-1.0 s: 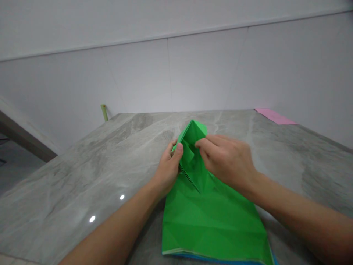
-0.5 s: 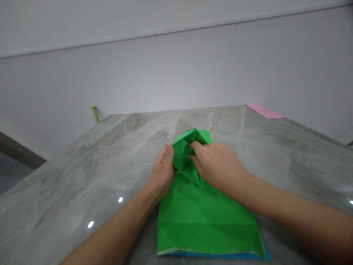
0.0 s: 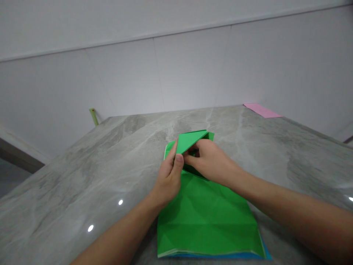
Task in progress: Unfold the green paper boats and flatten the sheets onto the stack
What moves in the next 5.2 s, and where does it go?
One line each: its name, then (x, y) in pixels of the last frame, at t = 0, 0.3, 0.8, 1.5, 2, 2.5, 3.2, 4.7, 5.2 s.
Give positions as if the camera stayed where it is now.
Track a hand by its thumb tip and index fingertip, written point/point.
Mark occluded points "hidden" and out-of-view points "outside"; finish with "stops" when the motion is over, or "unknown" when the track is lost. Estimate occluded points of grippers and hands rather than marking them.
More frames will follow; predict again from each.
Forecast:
green paper boat: (190, 146) (182, 145) (172, 144) (175, 151) (177, 146) (175, 141) (171, 140) hidden (201, 148)
left hand: (185, 153)/(188, 140) (186, 160)/(175, 134) (178, 150)/(168, 139) (169, 147)/(177, 141) (171, 146)/(178, 142) (168, 147)/(173, 140) (165, 141)/(166, 136) (143, 136)/(140, 122) (168, 143)/(174, 145)
right hand: (184, 155)/(181, 157) (183, 159)/(179, 162) (187, 149)/(187, 152) (182, 164)/(185, 166) (185, 150)/(188, 155) (183, 149)/(184, 153) (178, 156)/(183, 162) unknown

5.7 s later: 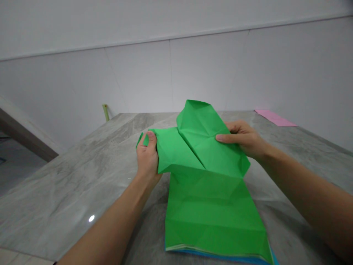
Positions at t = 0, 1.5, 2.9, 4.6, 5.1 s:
green paper boat: (200, 144) (191, 133) (174, 143) (198, 198) (207, 203)
left hand: (155, 129)/(158, 138) (178, 143)/(174, 138) (181, 176)/(179, 161) (180, 147)/(164, 133) (186, 160)/(186, 143)
right hand: (214, 139)/(216, 143) (217, 124)/(218, 126) (188, 172)/(171, 150) (225, 249)/(210, 243) outside

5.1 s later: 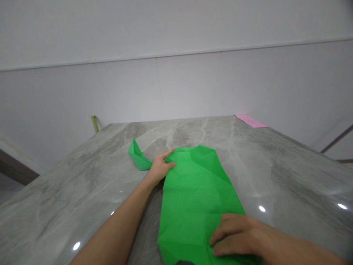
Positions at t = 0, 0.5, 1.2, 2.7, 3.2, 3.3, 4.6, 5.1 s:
green paper boat: (196, 200) (194, 196) (202, 193) (196, 191) (206, 189) (205, 188) (197, 193) (197, 193)
green paper boat: (139, 158) (139, 158) (139, 158) (139, 158) (139, 158) (139, 158) (154, 149) (162, 152)
left hand: (177, 164)/(176, 149) (178, 161)/(172, 144) (180, 162)/(175, 145) (168, 155)/(167, 142) (213, 201)/(203, 172) (215, 207)/(208, 175) (153, 143)/(155, 144) (156, 144)/(155, 152)
right hand: outside/(210, 254) outside/(198, 219) (218, 169)/(213, 160) (206, 244)/(180, 208) (200, 161)/(197, 150) (197, 156)/(193, 147) (167, 152)/(164, 154) (172, 147)/(171, 150)

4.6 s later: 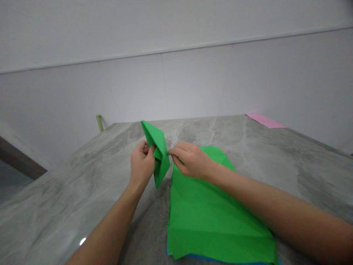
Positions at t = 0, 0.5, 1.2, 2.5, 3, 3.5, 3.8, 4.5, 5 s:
green paper boat: (158, 152) (169, 156) (178, 162) (165, 148) (180, 156) (177, 161) (178, 163) (170, 154) (173, 155)
left hand: (157, 144)/(159, 146) (160, 145)/(159, 155) (172, 153)/(177, 140) (164, 151)/(170, 142) (173, 157)/(173, 140) (180, 167)/(172, 139) (172, 160)/(177, 144) (170, 150)/(166, 143) (170, 147)/(169, 144)
right hand: (172, 155)/(169, 157) (178, 149)/(178, 152) (174, 146)/(180, 150) (161, 170)/(159, 174) (177, 139)/(181, 145) (179, 145)/(190, 151) (185, 145)/(199, 150) (166, 147)/(176, 154) (177, 134)/(184, 146)

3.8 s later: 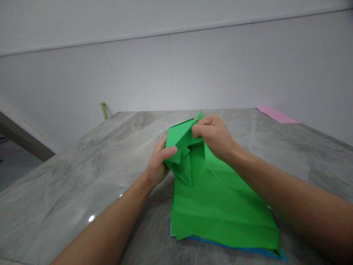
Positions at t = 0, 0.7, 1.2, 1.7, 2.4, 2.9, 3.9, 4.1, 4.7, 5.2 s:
green paper boat: (186, 149) (177, 141) (181, 142) (184, 145) (184, 141) (194, 132) (197, 145) (195, 142) (198, 132) (205, 134)
green paper boat: hidden hidden hidden hidden hidden (163, 144) (147, 150) stops
left hand: (178, 147)/(184, 132) (176, 138)/(172, 131) (176, 134)/(175, 132) (184, 139)/(183, 135) (186, 143)/(174, 128) (161, 138)/(150, 129) (178, 134)/(179, 134) (163, 127)/(161, 133) (168, 129)/(170, 129) (171, 133)/(166, 131)
right hand: (193, 133)/(208, 138) (173, 133)/(183, 142) (185, 122)/(192, 135) (187, 120)/(199, 131) (186, 123)/(197, 134) (197, 113)/(212, 125) (195, 117)/(202, 127) (207, 110)/(218, 120) (217, 102)/(227, 113) (228, 97)/(230, 109)

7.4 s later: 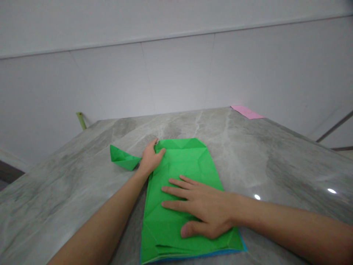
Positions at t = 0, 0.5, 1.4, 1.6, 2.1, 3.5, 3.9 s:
green paper boat: (186, 191) (185, 193) (184, 197) (183, 198) (185, 216) stops
green paper boat: (125, 159) (125, 159) (125, 159) (125, 159) hidden (168, 156) (164, 162)
left hand: (163, 149)/(157, 139) (160, 149)/(159, 140) outside/(232, 246) outside/(237, 263) unknown
right hand: (181, 240)/(161, 203) (187, 167)/(187, 151) (162, 177)/(152, 166) (151, 170)/(146, 159) (159, 156)/(152, 156) (174, 155)/(175, 158) (172, 156)/(172, 160)

